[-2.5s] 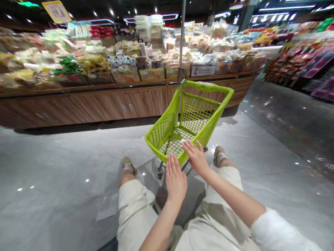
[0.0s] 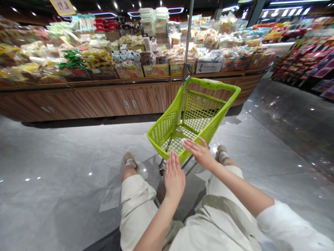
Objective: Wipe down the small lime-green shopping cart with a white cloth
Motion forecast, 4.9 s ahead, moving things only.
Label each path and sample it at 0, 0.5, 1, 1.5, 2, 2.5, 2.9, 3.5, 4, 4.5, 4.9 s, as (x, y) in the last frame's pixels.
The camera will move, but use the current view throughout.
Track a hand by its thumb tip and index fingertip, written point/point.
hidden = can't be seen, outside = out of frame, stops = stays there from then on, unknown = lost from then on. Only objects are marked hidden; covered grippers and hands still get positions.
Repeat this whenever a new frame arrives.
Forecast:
white cloth: (185, 142) (178, 148) (179, 148) (182, 145) (186, 141) (193, 136) (201, 128) (197, 132) (201, 129) (202, 129) (186, 142)
right hand: (195, 151)/(183, 144) (189, 159)/(176, 152) (187, 161)/(175, 153) (190, 158)/(179, 149) (194, 155)/(183, 144) (199, 149)/(188, 138) (207, 141)/(197, 129) (203, 145)/(193, 133) (207, 142)/(197, 130) (209, 141)/(198, 129) (197, 151)/(184, 146)

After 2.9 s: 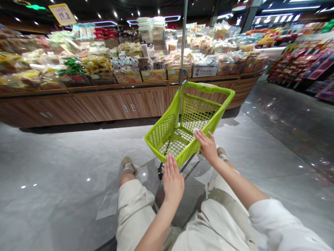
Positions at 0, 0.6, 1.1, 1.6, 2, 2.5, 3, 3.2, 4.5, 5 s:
white cloth: (196, 132) (193, 136) (197, 132) (198, 132) (182, 146) (181, 147) (178, 152) (195, 133) (174, 153) (175, 153)
right hand: (203, 144)/(193, 132) (199, 148)/(189, 137) (203, 145)/(193, 133) (204, 144)/(194, 133) (193, 154)/(180, 150) (192, 156)/(179, 151) (188, 160)/(175, 154) (201, 147)/(190, 135) (187, 164)/(172, 158) (186, 165)/(172, 157)

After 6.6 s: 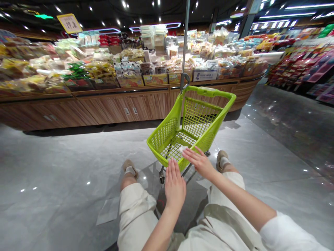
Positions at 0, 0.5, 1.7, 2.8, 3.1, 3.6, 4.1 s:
white cloth: (183, 150) (179, 154) (198, 136) (198, 135) (184, 150) (179, 155) (177, 156)
right hand: (196, 161)/(182, 153) (192, 164)/(178, 157) (206, 148)/(194, 137) (205, 149)/(194, 136) (197, 161)/(182, 153) (192, 166)/(177, 157) (188, 166)/(175, 160)

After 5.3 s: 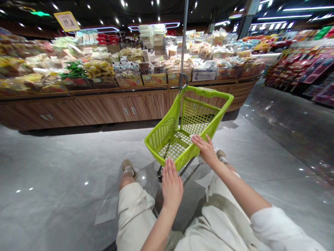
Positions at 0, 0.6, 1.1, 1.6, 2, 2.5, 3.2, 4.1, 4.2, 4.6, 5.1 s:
small lime-green shopping cart: (187, 130) (187, 130) (187, 130) (187, 129) (187, 130) (184, 133) (188, 137) (192, 137) stops
white cloth: (194, 138) (195, 136) (194, 138) (192, 138) (193, 138) (181, 145) (223, 125) (193, 143) (201, 139) (197, 140) (213, 132)
left hand: (177, 176)/(172, 161) (179, 176)/(173, 161) (179, 175)/(174, 160) (180, 175)/(174, 160) (175, 176)/(173, 160) (158, 178)/(154, 163) (184, 165)/(184, 148) (190, 166)/(190, 148) (190, 166)/(189, 148) (194, 161)/(190, 147) (194, 162)/(190, 147)
right hand: (201, 149)/(189, 140) (202, 150)/(190, 139) (200, 152)/(188, 140) (199, 151)/(189, 140) (203, 149)/(189, 140) (188, 159)/(176, 148) (227, 140)/(218, 127) (201, 158)/(189, 147) (210, 153)/(198, 142) (204, 155)/(193, 142) (217, 148)/(208, 134)

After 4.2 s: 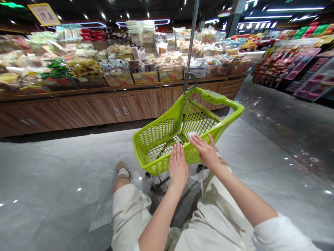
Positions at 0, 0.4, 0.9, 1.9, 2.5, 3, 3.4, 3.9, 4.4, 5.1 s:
white cloth: (192, 135) (189, 137) (204, 128) (212, 123) (212, 124) (201, 131) (190, 137) (204, 128) (217, 122) (208, 126)
right hand: (202, 149)/(189, 139) (196, 151)/(185, 139) (208, 143)/(199, 130) (218, 137)/(209, 126) (217, 135)/(208, 126) (209, 143)/(197, 133) (195, 153)/(185, 140) (208, 144)/(201, 130) (220, 138)/(212, 124) (211, 143)/(203, 128)

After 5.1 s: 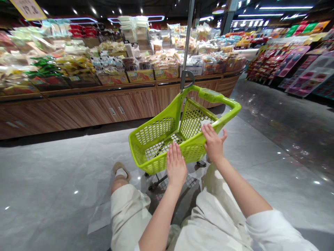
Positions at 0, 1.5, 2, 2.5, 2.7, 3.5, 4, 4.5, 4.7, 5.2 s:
white cloth: (205, 123) (180, 138) (198, 127) (215, 118) (192, 131) (180, 139) (207, 123) (211, 120) (205, 123) (215, 118)
right hand: (209, 140)/(201, 126) (187, 154)/(176, 143) (203, 145)/(194, 130) (219, 132)/(212, 119) (196, 146)/(187, 134) (185, 154)/(175, 144) (209, 140)/(201, 125) (218, 134)/(209, 123) (208, 140)/(200, 126) (222, 132)/(212, 121)

